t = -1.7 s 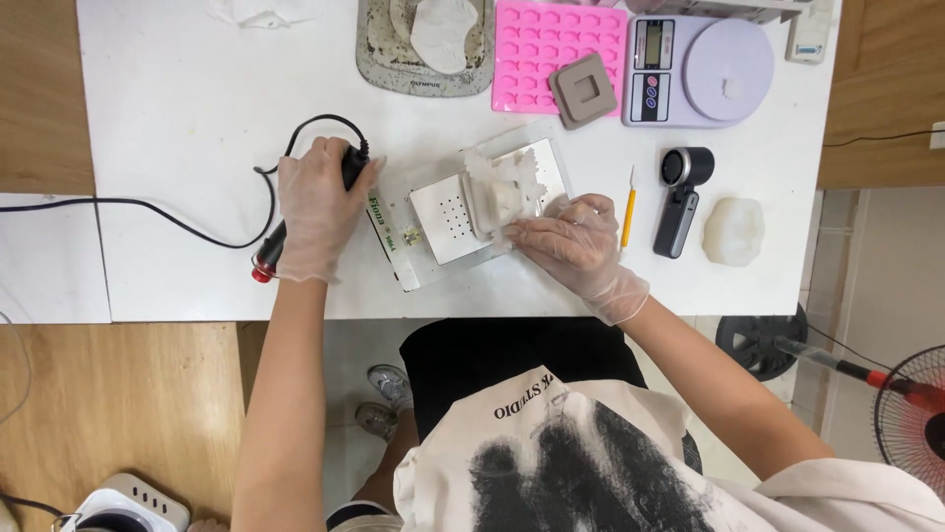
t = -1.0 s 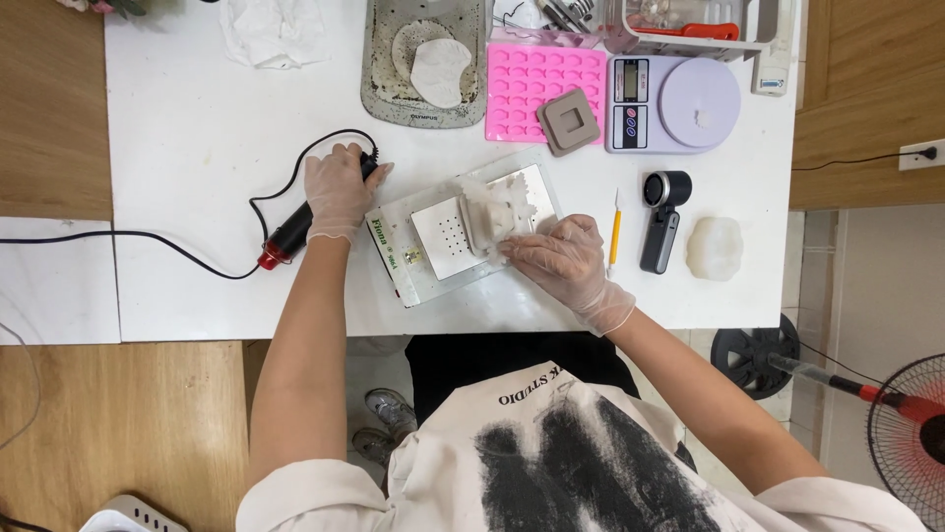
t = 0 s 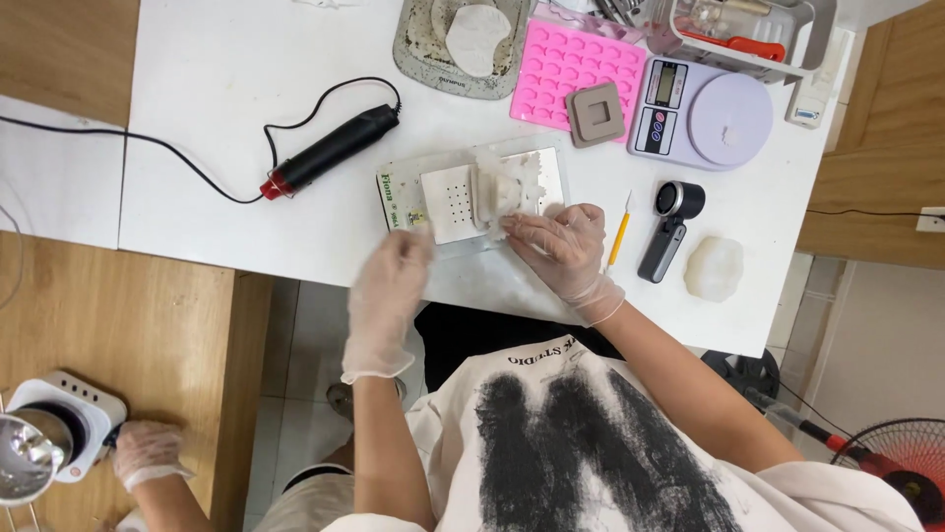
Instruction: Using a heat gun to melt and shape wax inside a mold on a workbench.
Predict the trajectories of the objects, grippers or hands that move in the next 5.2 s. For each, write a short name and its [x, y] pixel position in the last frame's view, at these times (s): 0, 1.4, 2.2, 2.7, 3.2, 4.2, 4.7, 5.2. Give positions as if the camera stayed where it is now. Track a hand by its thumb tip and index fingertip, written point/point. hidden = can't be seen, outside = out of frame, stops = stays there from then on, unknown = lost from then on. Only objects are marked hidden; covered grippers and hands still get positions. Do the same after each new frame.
left hand: [423, 223]/[424, 251] [480, 228]/[500, 251] [477, 227]/[500, 249] stops
right hand: [506, 236]/[510, 224] [540, 249]/[554, 237] [519, 261]/[532, 252] [520, 267]/[539, 258] [517, 274]/[541, 260] [531, 263]/[548, 254] [530, 261]/[544, 251] [529, 259]/[542, 248]

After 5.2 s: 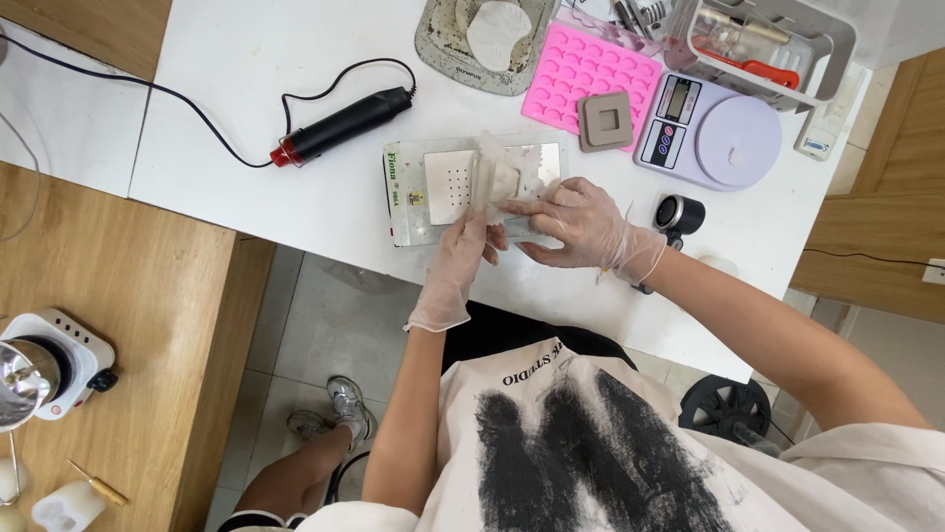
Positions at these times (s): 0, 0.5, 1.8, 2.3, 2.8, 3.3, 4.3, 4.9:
left hand: [478, 210]/[499, 227] [478, 211]/[498, 230] [476, 230]/[497, 259] [477, 226]/[500, 255] [469, 224]/[498, 255] [469, 227]/[498, 257] [466, 229]/[494, 259] [449, 232]/[505, 225]
right hand: [526, 241]/[540, 227] [528, 250]/[545, 233] [523, 253]/[536, 234] [527, 252]/[542, 237] [528, 248]/[543, 236] [530, 248]/[543, 232] [530, 250]/[540, 231] [568, 132]/[539, 135]

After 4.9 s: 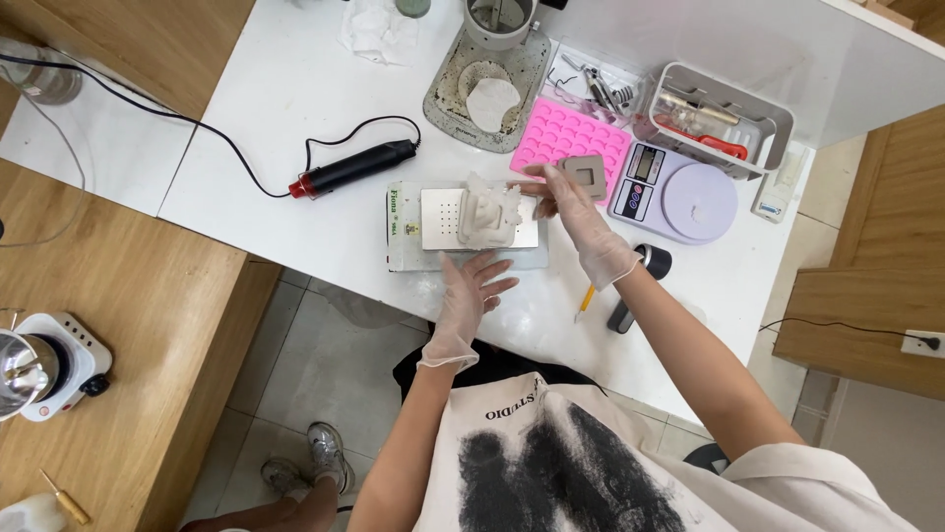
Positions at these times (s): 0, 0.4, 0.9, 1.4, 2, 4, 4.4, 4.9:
translucent white wax sculpture: [489, 211] [487, 213] [492, 222] [498, 219] [507, 210] [513, 204] stops
small white wax piece: [697, 213] [697, 213] [697, 213] [697, 213] [697, 213] [690, 228] [699, 224] [562, 273]
left hand: [443, 253]/[495, 254] [424, 262]/[466, 250] [478, 282]/[475, 247] [485, 282]/[483, 256] [508, 279]/[476, 236] unknown
right hand: [550, 170]/[527, 173] [549, 174]/[522, 182] [558, 216]/[535, 215] [560, 221]/[540, 215] [567, 226]/[549, 215] [683, 230]/[696, 232] [698, 225]/[698, 228] [576, 279]/[565, 279]

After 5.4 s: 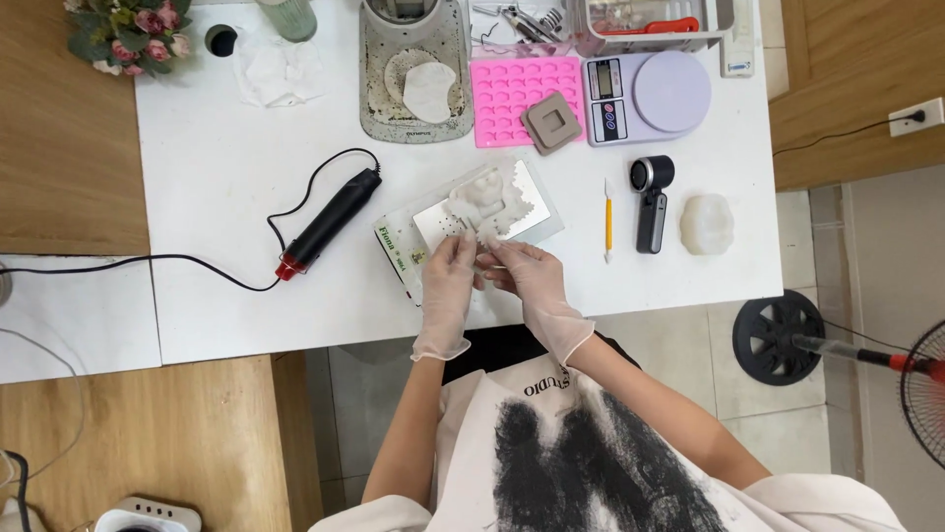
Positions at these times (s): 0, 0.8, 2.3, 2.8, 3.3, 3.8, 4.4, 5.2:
black heat gun with red nozzle: [329, 223] [329, 223] [329, 223] [329, 223] [329, 223] [329, 223] [340, 209] [274, 177]
small white wax piece: [489, 239] [481, 231] [520, 254] [520, 252] [486, 229] [488, 231] [552, 236] [541, 259]
left hand: [472, 233]/[483, 245] [478, 225]/[483, 246] [480, 217]/[484, 255] [480, 216]/[484, 255] [482, 217]/[488, 252] [459, 231]/[473, 268] [352, 222]/[330, 204] [293, 178]/[293, 153]
right hand: [498, 243]/[492, 251] [495, 242]/[490, 251] [535, 264]/[533, 264] [540, 256]/[537, 258] [503, 235]/[493, 249] [507, 239]/[503, 248] [572, 246]/[574, 255] [561, 261]/[536, 243]

